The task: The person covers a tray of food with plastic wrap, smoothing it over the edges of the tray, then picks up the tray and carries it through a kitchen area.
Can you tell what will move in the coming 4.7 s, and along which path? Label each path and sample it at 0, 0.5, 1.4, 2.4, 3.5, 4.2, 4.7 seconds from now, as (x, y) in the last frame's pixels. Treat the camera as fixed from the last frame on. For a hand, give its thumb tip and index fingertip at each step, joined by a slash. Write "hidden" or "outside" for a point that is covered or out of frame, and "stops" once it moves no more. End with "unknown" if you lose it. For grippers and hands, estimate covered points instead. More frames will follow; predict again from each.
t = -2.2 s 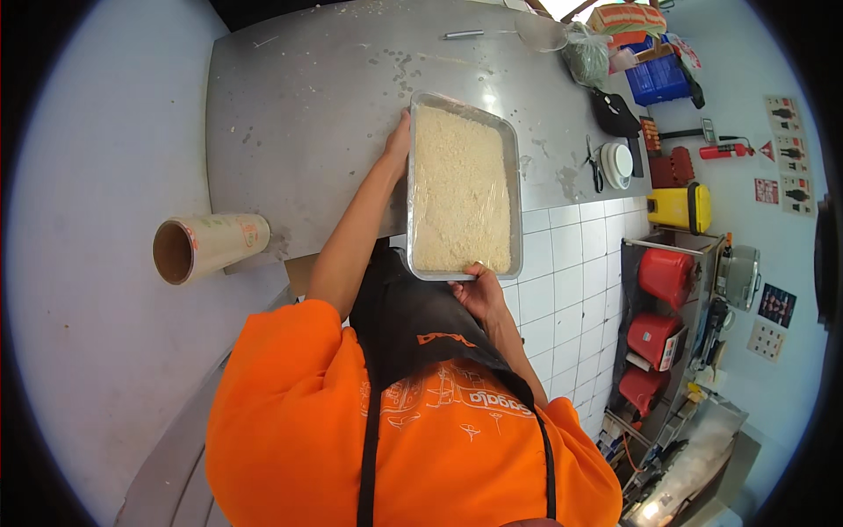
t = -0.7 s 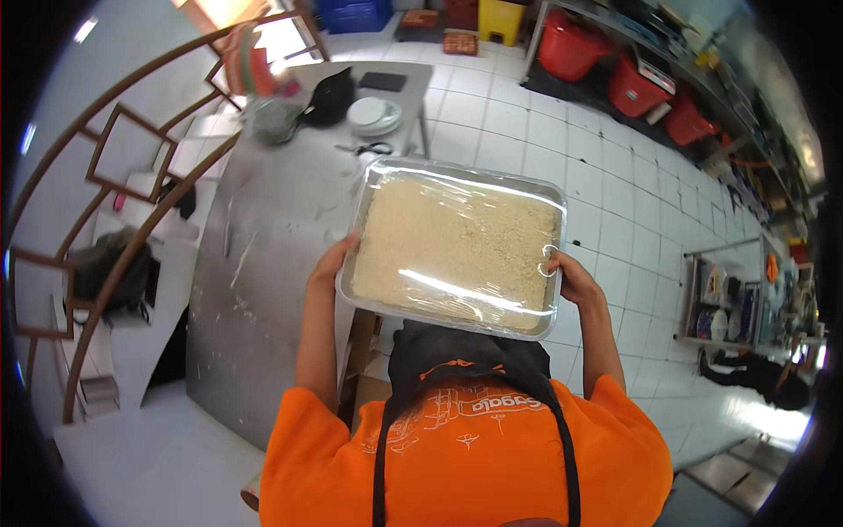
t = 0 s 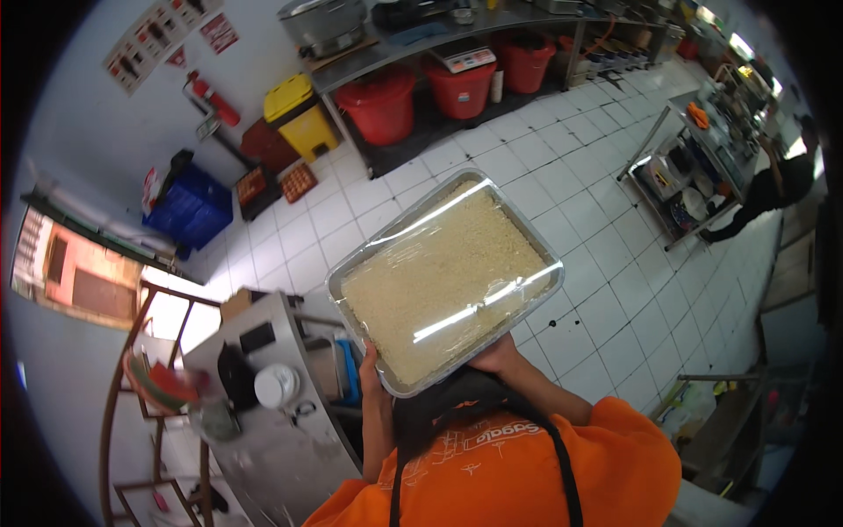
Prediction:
metal tray of crumbs covered in plastic wrap: (445, 282) (491, 179) (445, 152) (482, 358) (444, 453) (379, 492) hidden
clear plastic bottle with blue cap: hidden hidden (371, 316) (439, 462) hidden (432, 469) (432, 469)
left hand: (368, 342)/(385, 329) (408, 177)/(419, 189) (413, 177)/(406, 196) (462, 463)/(442, 475) (405, 503)/(398, 508) (492, 457)/(498, 452) (515, 481)/(509, 487)
right hand: (494, 303)/(468, 300) (598, 146)/(567, 142) (469, 102)/(472, 122) (488, 287)/(494, 297) (452, 402)/(453, 404) (391, 498)/(402, 486) (559, 313)/(557, 308)

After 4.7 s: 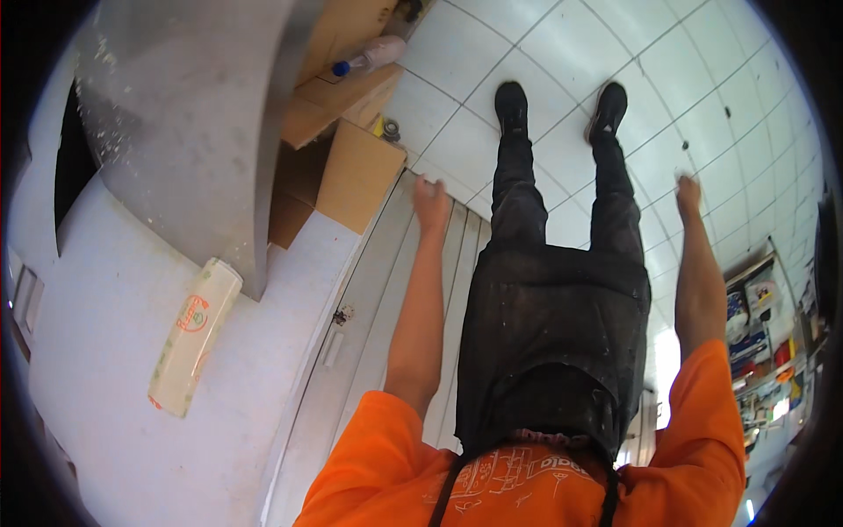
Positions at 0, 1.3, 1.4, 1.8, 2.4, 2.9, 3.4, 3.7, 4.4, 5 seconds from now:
roll of plastic wrap: (194, 337) (194, 337) (194, 337) (194, 337) (194, 337) (187, 345) (184, 326) outside (745, 329) (767, 141)
wire skimmer with metal handle: hidden hidden hidden hidden hidden hidden (636, 246) (637, 375) (573, 335) (618, 332)
left hand: (425, 190)/(410, 184) (396, 218)/(411, 218) (388, 216)/(409, 224) (356, 241)/(384, 237) (327, 377)/(342, 365) (153, 383)/(154, 376) (162, 355)/(152, 349) unknown
right hand: (654, 173)/(656, 168) (692, 167)/(688, 173) (683, 146)/(679, 149) unknown

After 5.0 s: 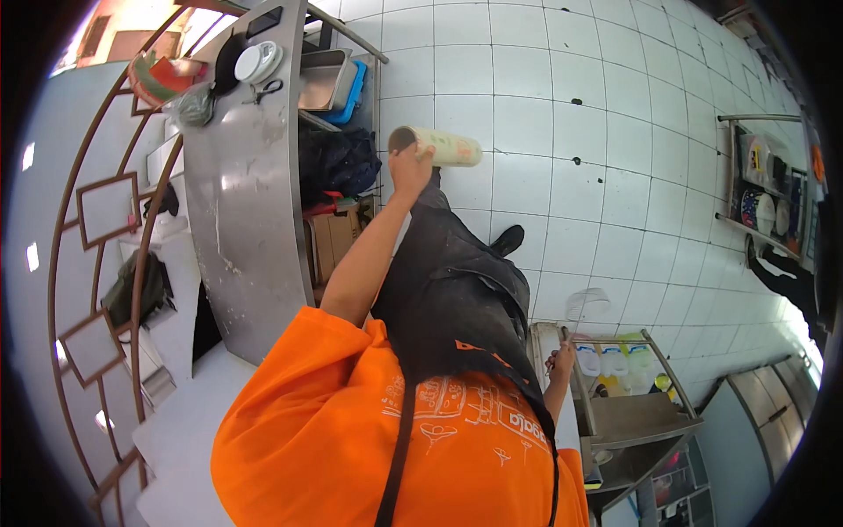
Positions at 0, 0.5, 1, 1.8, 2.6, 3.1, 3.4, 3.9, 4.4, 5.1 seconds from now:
roll of plastic wrap: (436, 146) (361, 108) (343, 119) (335, 120) hidden hidden hidden hidden hidden hidden
wire skimmer with metal handle: (580, 316) (547, 285) (497, 240) (613, 169) (257, 263) (243, 290) (214, 324) stops
stainless steel tumbler: (158, 387) (158, 387) (158, 387) (158, 387) (158, 387) (158, 387) (155, 388) (158, 390) (179, 374) (185, 342)
left hand: (435, 150)/(423, 145) (368, 121)/(363, 125) (350, 139)/(346, 140) (431, 116)/(432, 119) (304, 252)/(308, 239) (200, 341)/(198, 353) (159, 368)/(169, 393) (163, 367)/(167, 384) (198, 356)/(182, 361) (217, 334)/(210, 325)
right hand: (563, 343)/(558, 345) (509, 351)/(505, 359) (518, 276)/(515, 287) (535, 230)/(541, 245) (321, 241)/(325, 232) (273, 248)/(263, 238) (279, 341)/(284, 327) (253, 318)/(258, 302) (202, 381)/(172, 346) (199, 356)/(174, 338)

